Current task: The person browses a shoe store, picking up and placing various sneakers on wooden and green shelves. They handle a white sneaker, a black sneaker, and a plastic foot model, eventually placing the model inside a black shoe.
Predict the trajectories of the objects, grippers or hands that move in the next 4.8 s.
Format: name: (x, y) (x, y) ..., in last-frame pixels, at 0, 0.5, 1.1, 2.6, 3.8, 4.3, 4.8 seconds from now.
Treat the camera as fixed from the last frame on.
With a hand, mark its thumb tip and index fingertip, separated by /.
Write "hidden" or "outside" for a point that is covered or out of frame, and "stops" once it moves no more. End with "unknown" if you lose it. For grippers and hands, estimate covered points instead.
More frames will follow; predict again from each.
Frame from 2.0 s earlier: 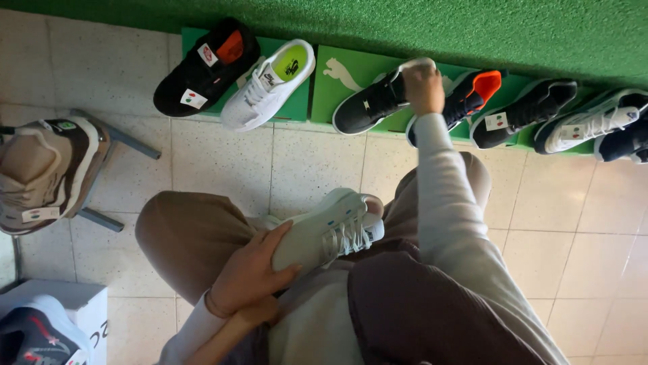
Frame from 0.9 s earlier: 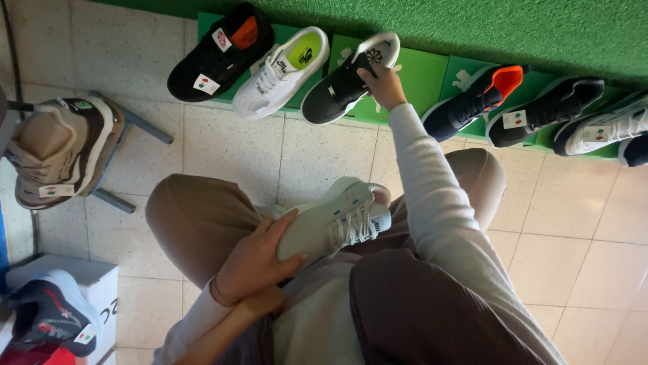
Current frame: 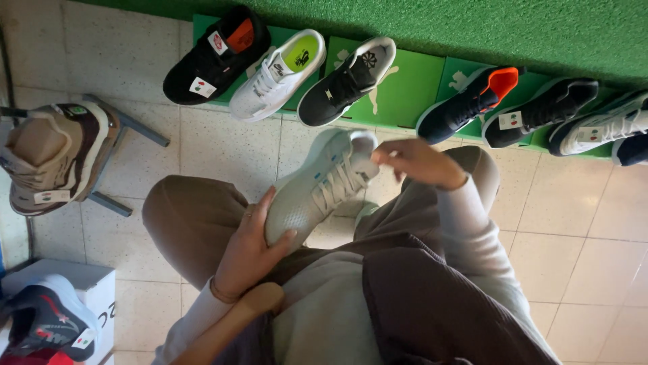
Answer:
light grey knit sneaker: (319, 188) (378, 139) (409, 99) (401, 107) stops
left hand: (293, 235)/(271, 189) (303, 246)/(292, 199) (306, 258)/(305, 222) (297, 278)/(298, 243) outside unknown
right hand: (372, 155)/(373, 162) (406, 141)/(407, 128) (421, 93)/(426, 73) (286, 127)/(289, 111) (281, 332)/(268, 308) unknown

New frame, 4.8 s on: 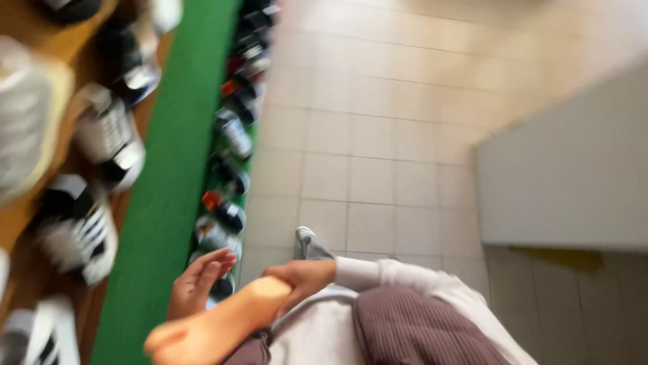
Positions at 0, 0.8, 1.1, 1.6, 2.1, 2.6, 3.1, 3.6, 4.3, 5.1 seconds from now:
plastic foot model: (218, 324) (555, 313) (634, 354) outside outside outside outside outside outside outside
left hand: (217, 264)/(226, 251) (567, 298)/(551, 291) outside outside outside outside outside outside outside outside
right hand: (286, 318)/(261, 292) (575, 355)/(605, 338) outside outside outside outside outside outside outside outside

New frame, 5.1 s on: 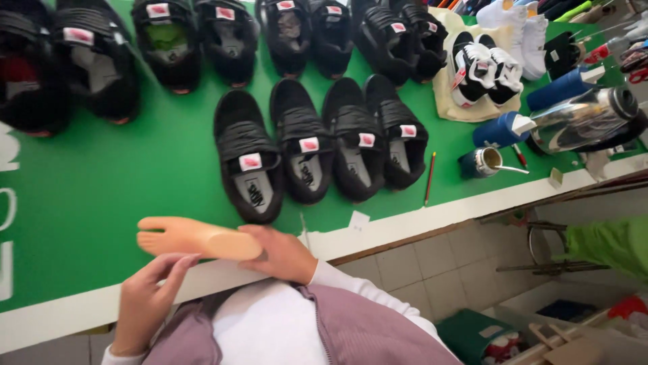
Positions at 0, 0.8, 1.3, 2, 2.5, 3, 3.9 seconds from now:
black Vans sneaker: (286, 32) (286, 32) (281, 22) outside outside (298, 12) (287, 27)
black Vans sneaker: (330, 34) (330, 34) (318, 10) outside outside (329, 2) (297, 20)
left hand: (186, 264)/(191, 258) (132, 257)/(114, 260) (139, 254)/(122, 255) (147, 263)/(135, 262) (147, 265)/(136, 263) (144, 248)/(133, 252) (152, 249)/(139, 248)
right hand: (245, 264)/(246, 226) (302, 29)/(323, 27) (301, 33)/(320, 30) (422, 8)/outside outside (322, 14)/(331, 14) (302, 7)/(307, 8)

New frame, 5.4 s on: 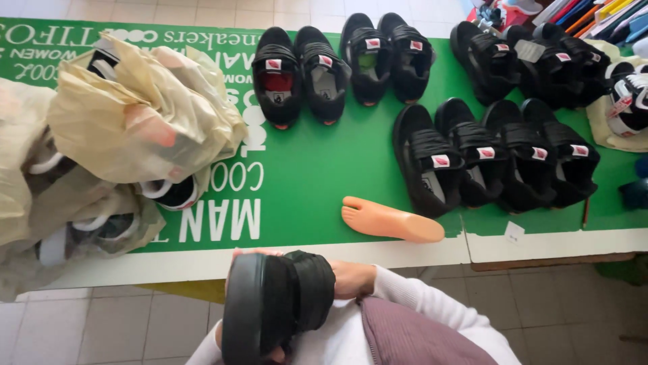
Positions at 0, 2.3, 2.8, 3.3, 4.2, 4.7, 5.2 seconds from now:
black Vans sneaker: (275, 302) (283, 258) (292, 265) (292, 260) (298, 250) (299, 243) (295, 243)
right hand: (307, 287)/(290, 282) (329, 265)/(312, 247) (337, 278)/(319, 260) (340, 280)/(322, 267) (359, 272)/(356, 266) (383, 265)/(397, 261) (367, 274)/(365, 258)

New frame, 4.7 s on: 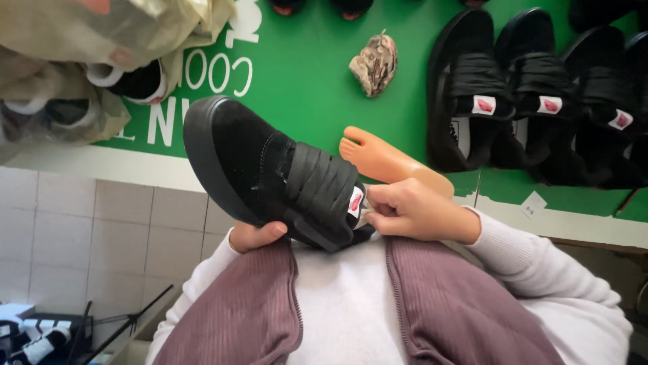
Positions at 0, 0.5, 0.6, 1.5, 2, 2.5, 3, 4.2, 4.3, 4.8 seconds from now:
black Vans sneaker: (275, 177) (271, 176) (269, 177) (260, 163) (264, 146) (262, 150) (256, 149) (268, 153) (270, 153) (279, 155)
crumpled beige paper wad: (364, 206) (372, 199) (374, 198) (387, 187) (450, 64) (407, 85) stops
left hand: (281, 229)/(293, 170) (280, 233)/(298, 180) (277, 235)/(298, 182) (242, 191)/(269, 151) (227, 155)/(239, 141) (227, 170)/(227, 174) (262, 177)/(235, 181) (255, 172)/(255, 167) (254, 169)/(257, 165) (276, 180)/(262, 181)
right hand: (371, 221)/(389, 218) (349, 227)/(353, 208) (349, 224)/(354, 214) (446, 209)/(465, 217) (445, 99)/(462, 119) (399, 128)/(422, 134) (388, 182)/(395, 148) (297, 135)/(300, 130) (299, 136)/(301, 132) (284, 132)/(301, 144)

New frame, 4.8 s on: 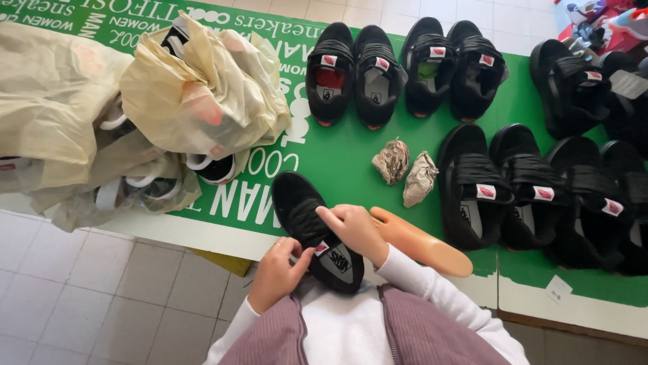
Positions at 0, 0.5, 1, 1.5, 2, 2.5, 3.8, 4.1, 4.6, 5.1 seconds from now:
plastic foot model: (421, 242) (421, 242) (421, 242) (421, 242) (421, 242) (421, 242) (421, 242) (421, 242) (423, 227) (343, 242)
left hand: (311, 252)/(299, 252) (303, 241)/(300, 240) (298, 241)/(301, 250) (311, 242)/(300, 244) (304, 234)/(297, 242) (309, 264)/(295, 277) (301, 245)/(284, 249) (309, 241)/(291, 245) (320, 237)/(305, 244) (324, 240)/(313, 244)
right hand: (321, 213)/(333, 224) (318, 221)/(333, 227) (336, 195)/(338, 213) (335, 232)/(339, 220) (336, 207)/(335, 215) (350, 230)/(345, 206) (349, 296)/(354, 280) (419, 274)/(424, 229) (446, 256)/(450, 218) (360, 260)/(340, 229)

